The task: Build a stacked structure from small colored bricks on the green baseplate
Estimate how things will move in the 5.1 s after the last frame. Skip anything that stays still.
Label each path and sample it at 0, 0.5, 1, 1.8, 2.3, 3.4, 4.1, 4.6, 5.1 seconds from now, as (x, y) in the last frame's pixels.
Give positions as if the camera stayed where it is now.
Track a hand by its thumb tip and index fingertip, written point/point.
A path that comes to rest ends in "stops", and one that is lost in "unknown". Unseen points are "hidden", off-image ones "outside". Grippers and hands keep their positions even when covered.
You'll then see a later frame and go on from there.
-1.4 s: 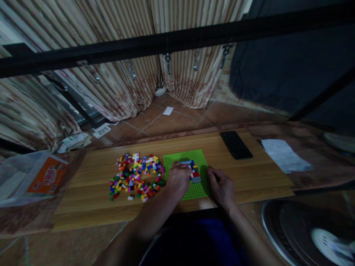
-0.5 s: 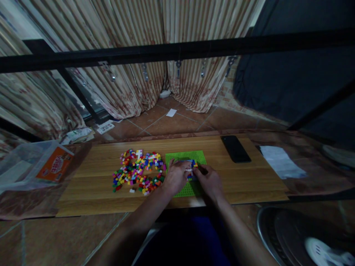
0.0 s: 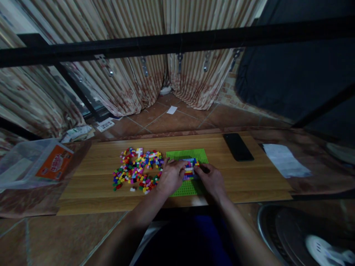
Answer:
small red-orange brick: hidden hidden hidden hidden (159, 184) (161, 183) (158, 175) (157, 175) hidden
left hand: (183, 170)/(190, 166) (183, 169)/(187, 171) (183, 170)/(188, 170) (113, 175)/(114, 171) (110, 171)/(114, 168) (160, 185)/(164, 183) (157, 180)/(159, 176) (155, 180)/(157, 178) (148, 176)/(152, 171)
right hand: (195, 166)/(198, 166) (195, 166)/(198, 168) (195, 166)/(197, 168) (195, 178)/(192, 176) (161, 187)/(159, 182) (163, 183)/(159, 184) (159, 177)/(155, 177) (160, 177)/(158, 181) (165, 178)/(161, 178)

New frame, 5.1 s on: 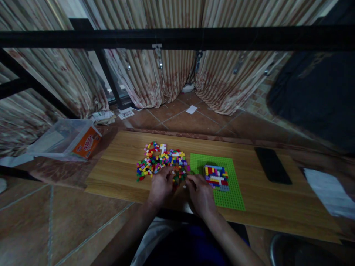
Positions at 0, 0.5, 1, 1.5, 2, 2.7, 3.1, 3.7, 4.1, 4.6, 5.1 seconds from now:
small magenta brick: (188, 168) (188, 168) (188, 167) (218, 177) (226, 172) hidden hidden hidden hidden hidden hidden
left hand: (171, 174)/(176, 170) (168, 189)/(166, 176) (169, 184)/(166, 169) (167, 181)/(166, 173) (167, 181)/(167, 174) stops
right hand: (189, 180)/(185, 179) (192, 173)/(187, 169) (190, 170)/(185, 167) (219, 179)/(216, 172) (228, 173)/(224, 169) (219, 175)/(210, 176) (220, 174)/(212, 174) (217, 171)/(214, 175) (216, 172)/(214, 177) (216, 173)/(214, 176) (211, 181)/(206, 182)

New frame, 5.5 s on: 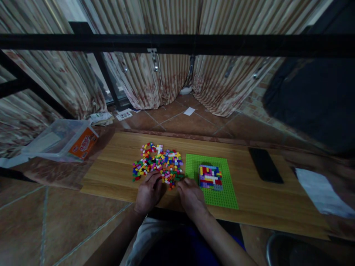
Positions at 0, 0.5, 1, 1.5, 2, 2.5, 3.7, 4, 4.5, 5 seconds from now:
small white brick: (192, 181) (209, 174) (208, 172) (208, 171) (208, 171) (209, 172) hidden hidden hidden hidden
right hand: (180, 187)/(175, 189) (210, 175)/(206, 175) (210, 171)/(207, 173) (210, 171)/(207, 172) (210, 172)/(208, 172) (210, 172)/(208, 173) (210, 170)/(207, 169) (210, 171)/(207, 168) (191, 183)/(187, 181) (178, 180)/(174, 181)

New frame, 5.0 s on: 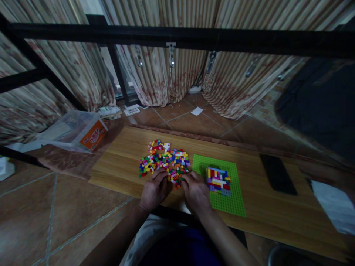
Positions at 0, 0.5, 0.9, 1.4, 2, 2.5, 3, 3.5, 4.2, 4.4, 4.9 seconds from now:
left hand: (165, 179)/(170, 175) (168, 182)/(171, 175) (180, 190)/(182, 183) (187, 190)/(190, 185) (175, 183)/(178, 179) (174, 182)/(176, 178) (174, 183)/(177, 179) (174, 183)/(177, 179) (174, 183)/(177, 179) (174, 183)/(177, 179) (176, 184)/(180, 180)
right hand: (184, 180)/(180, 181) (183, 181)/(178, 182) (186, 191)/(179, 186) (194, 194)/(189, 183) (217, 178)/(211, 176) (215, 176)/(210, 174) (216, 177)/(211, 175) (215, 175)/(211, 176) stops

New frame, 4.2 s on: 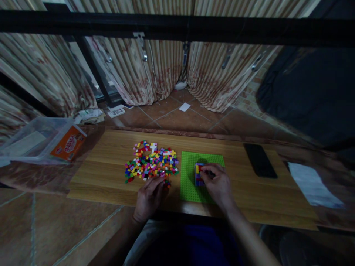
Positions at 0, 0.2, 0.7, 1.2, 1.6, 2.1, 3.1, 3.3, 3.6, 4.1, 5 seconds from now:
left hand: (163, 185)/(165, 180) (162, 185)/(165, 180) (165, 185)/(168, 181) (194, 177)/(199, 169) (198, 175)/(203, 165) (196, 175)/(199, 165) (174, 178)/(179, 171) (165, 175)/(171, 170) (176, 175)/(178, 173) (176, 175)/(178, 175) (193, 197)/(195, 189)
right hand: (203, 171)/(200, 170) (203, 170)/(200, 170) (203, 169)/(200, 170) (221, 179)/(217, 179) (222, 180)/(218, 179) (212, 181)/(201, 173) (223, 186)/(215, 175) (235, 188)/(230, 180) (231, 191)/(227, 184) (230, 190)/(225, 185) (200, 197)/(193, 193)

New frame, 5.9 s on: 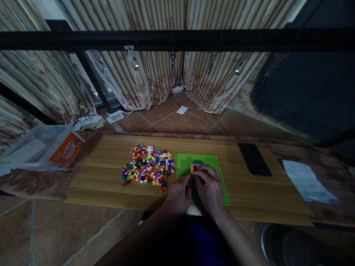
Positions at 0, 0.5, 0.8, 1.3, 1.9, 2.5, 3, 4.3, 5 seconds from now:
left hand: (189, 190)/(193, 177) (189, 190)/(194, 176) (188, 188)/(194, 177) (192, 194)/(195, 180) (189, 188)/(191, 177) (185, 191)/(191, 183) (189, 189)/(192, 174) (156, 186)/(156, 172) (148, 188)/(152, 181)
right hand: (196, 174)/(192, 174) (199, 181)/(190, 175) (201, 183)/(191, 175) (197, 194)/(191, 188) (208, 177)/(205, 176) (205, 172)/(203, 172) (205, 172)/(202, 172) (232, 186)/(229, 182) (229, 196)/(223, 185)

